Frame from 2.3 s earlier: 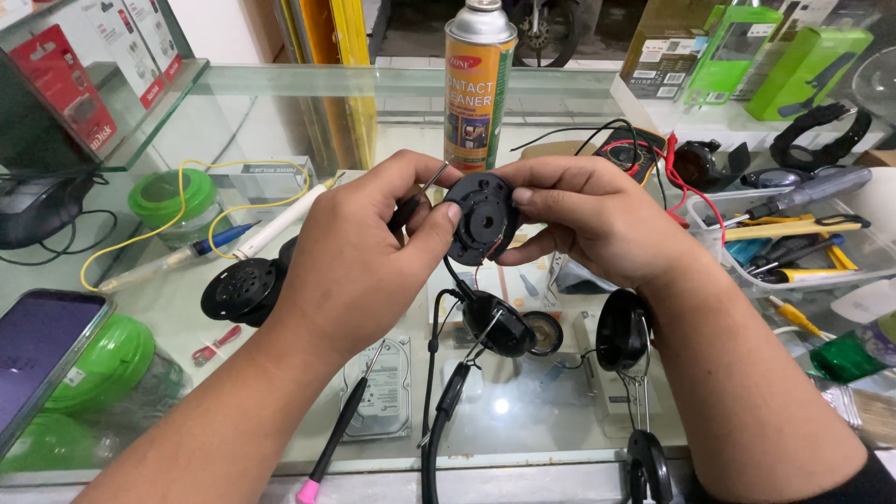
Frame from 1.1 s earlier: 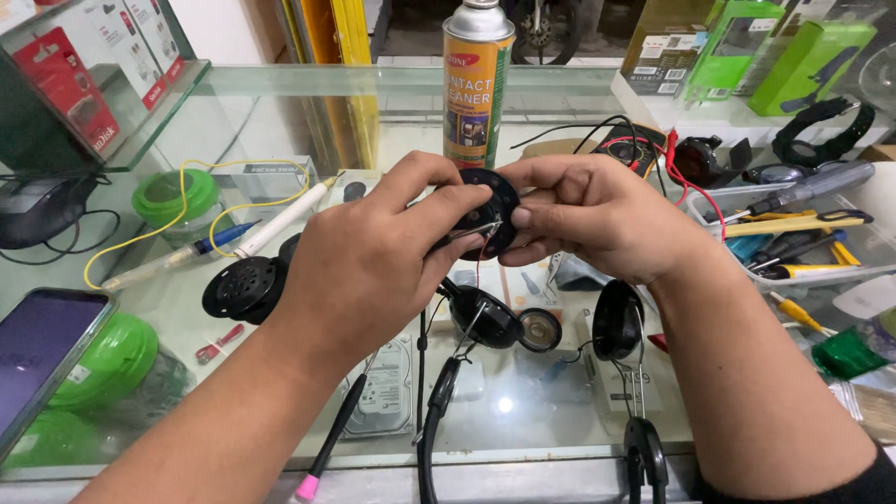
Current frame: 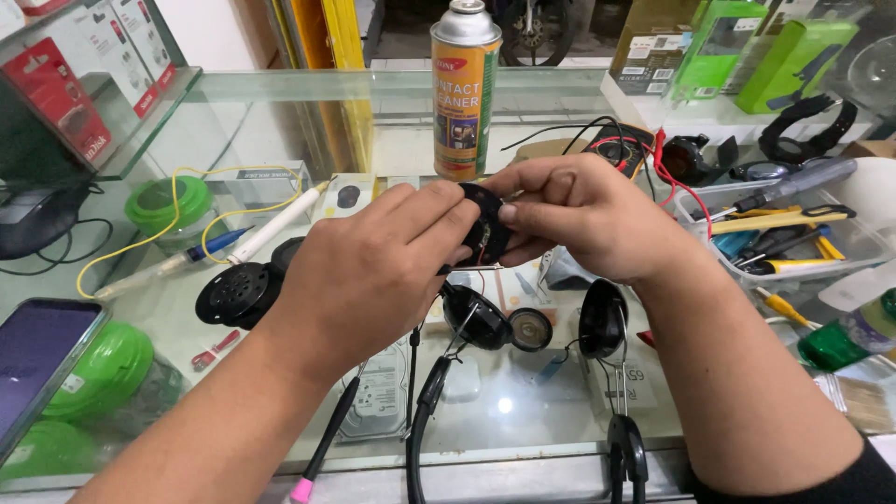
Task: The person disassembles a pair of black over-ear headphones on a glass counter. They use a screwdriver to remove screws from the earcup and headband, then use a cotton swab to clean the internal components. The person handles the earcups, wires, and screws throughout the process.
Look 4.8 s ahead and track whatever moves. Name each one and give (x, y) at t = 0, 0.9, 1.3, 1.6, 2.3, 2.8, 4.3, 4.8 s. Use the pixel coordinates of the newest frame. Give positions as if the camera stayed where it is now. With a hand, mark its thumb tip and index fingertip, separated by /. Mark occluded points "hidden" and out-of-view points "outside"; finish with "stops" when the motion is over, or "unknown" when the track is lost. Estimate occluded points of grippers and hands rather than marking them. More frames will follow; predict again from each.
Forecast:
black headset with microphone: (476, 361) (476, 361) (476, 361) (476, 361) (495, 427) (440, 385) (436, 363) (436, 363)
round black speaker plate: (482, 224) (478, 275) (475, 280) (475, 280) (475, 280) (475, 280) (483, 212) (471, 190)
black screwdriver with yellow cap: hidden (369, 246) (363, 330) stops
left hand: (457, 236)/(468, 209) (380, 252)/(369, 266) (405, 241)/(374, 246) (388, 213)/(403, 183) (419, 215)/(416, 174) (391, 214)/(393, 199) (451, 213)/(441, 204) (461, 211)/(439, 188)
right hand: (501, 214)/(471, 203) (495, 247)/(487, 242) (495, 243)/(481, 236) (568, 152)/(548, 137) outside/(598, 441) (542, 464)/(544, 378) (491, 235)/(463, 207) (502, 211)/(494, 190)

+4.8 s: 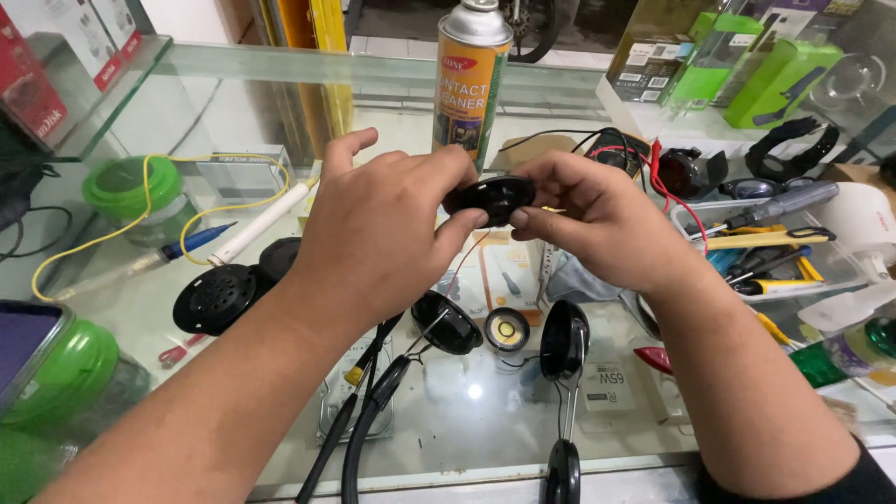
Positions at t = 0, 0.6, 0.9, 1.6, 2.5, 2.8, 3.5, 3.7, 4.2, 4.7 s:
black headset with microphone: (448, 378) (448, 378) (448, 378) (453, 368) (493, 351) (499, 322) (440, 218) (433, 206) (432, 201) (439, 209)
round black speaker plate: (489, 197) (486, 208) (491, 218) (459, 263) (471, 262) stops
left hand: (478, 219)/(458, 195) (458, 184)/(472, 176) (464, 195)/(462, 193) (445, 205)/(397, 233) (458, 218)/(388, 264) (409, 301)/(396, 289) (362, 169)/(361, 98) (338, 144)/(362, 96) (384, 126)/(346, 92) (491, 351)/(412, 310)
right hand: (518, 220)/(510, 197) (523, 203)/(498, 184) (523, 205)/(502, 194) (477, 307)/(448, 266) (509, 277)/(473, 216) (516, 244)/(492, 185) (540, 170)/(559, 156) (525, 184)/(546, 171) (521, 338)/(474, 259) (472, 311)/(469, 293)

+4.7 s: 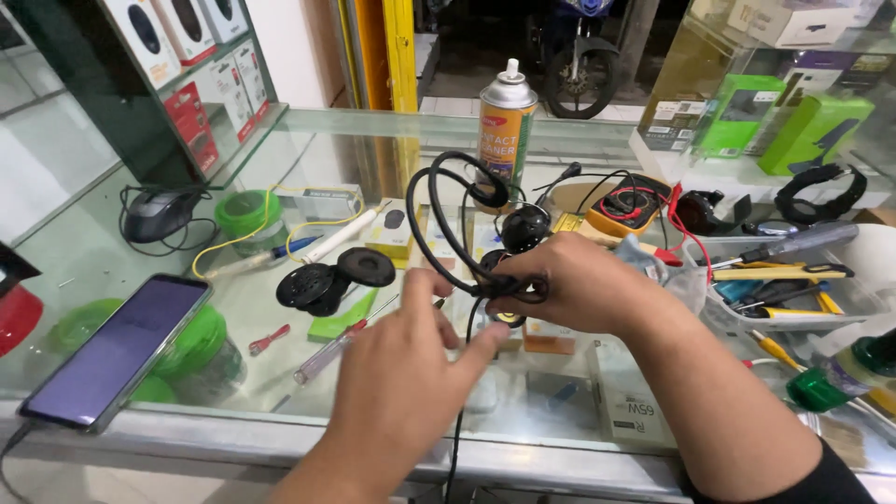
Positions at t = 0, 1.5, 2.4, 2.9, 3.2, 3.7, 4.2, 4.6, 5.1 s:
black headset with microphone: (476, 231) (528, 189) (556, 156) (564, 157) (559, 126) (559, 178) (554, 178) (562, 172) (561, 175)
round black speaker plate: (496, 265) (515, 274) (507, 272) (504, 273) hidden hidden hidden hidden (522, 299)
black screwdriver with yellow cap: (417, 322) (417, 322) (417, 322) (396, 264) (607, 217) (566, 180) (560, 182) (561, 180) (571, 185)
left hand: (502, 331)/(447, 299) (438, 241)/(428, 196) (458, 220)/(424, 174) (386, 280)/(371, 279) (596, 233)/(599, 226) (543, 181)/(549, 201) (530, 187)/(541, 204) (536, 185)/(531, 203) (529, 177)/(540, 202)
right hand: (494, 307)/(493, 294) (582, 238)/(587, 231) (605, 166)/(616, 149) (606, 172)/(611, 138) (591, 173)/(590, 155) (585, 183)/(567, 172) (580, 186)/(569, 189) (580, 186)/(573, 153) (566, 194)/(557, 174)

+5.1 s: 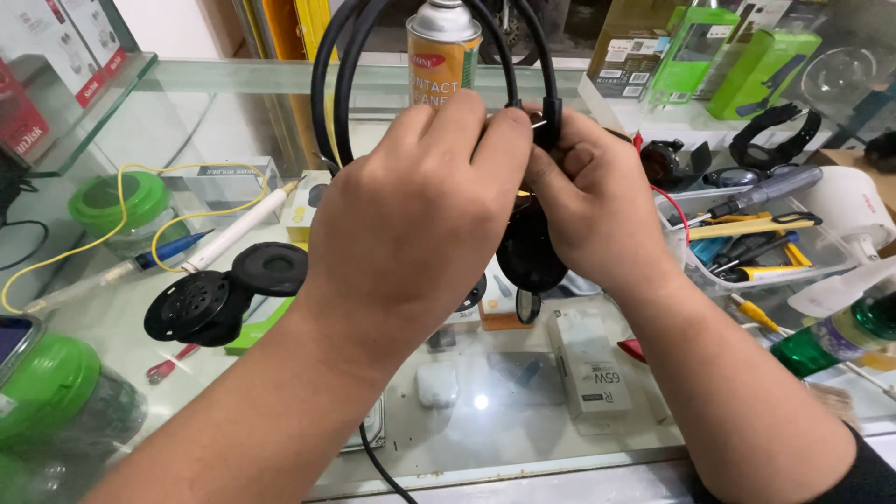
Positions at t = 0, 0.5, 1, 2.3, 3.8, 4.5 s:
black headset with microphone: (511, 119) (434, 113) (434, 115) (429, 129) (429, 168) (433, 188)
round black speaker plate: (472, 293) (456, 284) (466, 278) (488, 296) (503, 297) (492, 303)
black screwdriver with yellow cap: (535, 126) (491, 147) (497, 146) (494, 149) (471, 168) (256, 370)
left hand: (467, 123)/(486, 159) (482, 161)/(437, 193) (473, 165)/(455, 191) (453, 145)/(445, 192) (454, 167)/(416, 229) (264, 386)/(262, 366)
right hand: (517, 146)/(503, 119) (501, 154)/(497, 131) (505, 158)/(501, 156) (500, 165)/(529, 199) (488, 180)/(500, 166) (501, 160)/(499, 160)

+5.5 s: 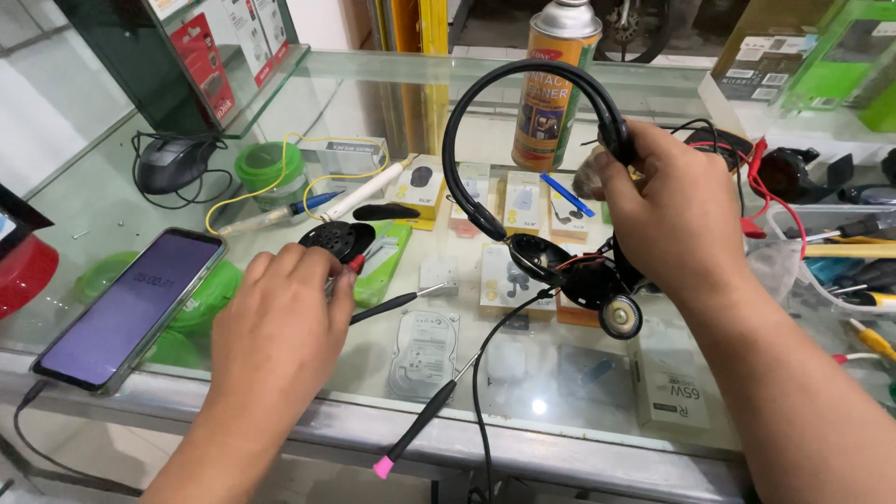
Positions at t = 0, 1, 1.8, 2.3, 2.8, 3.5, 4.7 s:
black headset with microphone: (539, 182) (542, 178) (542, 184) (548, 182) (544, 178) (534, 180) (579, 137)
black screwdriver with yellow cap: (388, 304) (388, 304) (405, 355) (423, 364) (423, 364) (423, 364) hidden
black screwdriver with pink cap: (427, 413) (389, 266) (377, 335) (377, 335) (377, 335) (377, 335) hidden
clear and red tester screwdriver: (350, 267) (391, 351) (391, 351) (385, 348) (368, 322) (374, 365) (585, 156)
left hand: (345, 282)/(329, 287) (379, 288)/(379, 260) (362, 383)/(355, 361) (382, 358)/(372, 330) (356, 337)/(366, 322) (383, 367)/(365, 362) (569, 172)/(572, 164)
right hand: (606, 158)/(598, 156) (611, 162)/(605, 129) (606, 162)/(600, 148) (616, 162)/(606, 153) (609, 156)/(601, 149) (600, 157)/(595, 149) (638, 142)/(620, 122)

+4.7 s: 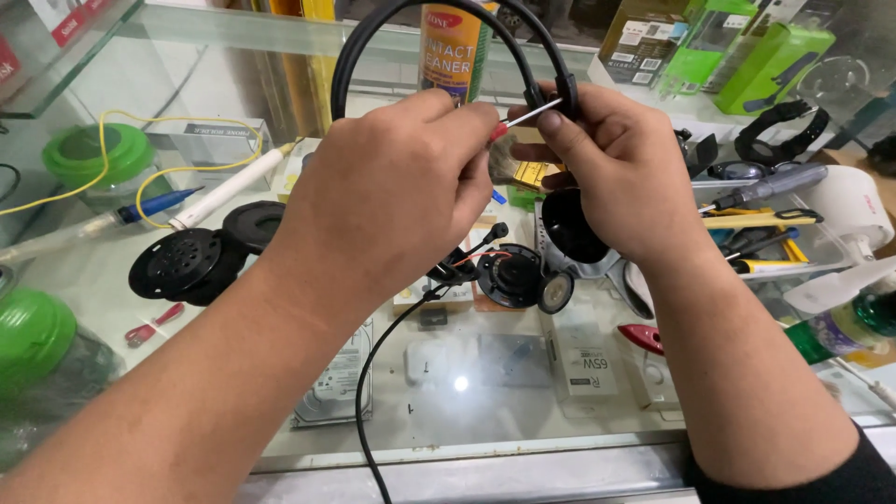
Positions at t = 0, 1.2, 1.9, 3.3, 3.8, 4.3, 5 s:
black headset with microphone: (483, 112) (471, 122) (460, 114) (453, 126) (448, 133) (453, 127) (444, 132)
clear and red tester screwdriver: (497, 132) (508, 134) (468, 131) (457, 148) (452, 151) (469, 145) (446, 155)
left hand: (477, 153)/(479, 143) (485, 142)/(435, 172) (479, 136)/(439, 148) (475, 169)/(425, 152) (494, 189)/(432, 150) (476, 146)/(425, 189) (498, 157)/(438, 170)
right hand: (547, 117)/(526, 95) (539, 117)/(533, 115) (536, 121)/(530, 136) (523, 125)/(517, 142) (518, 127)/(512, 141) (516, 125)/(506, 127) (518, 130)/(511, 147)

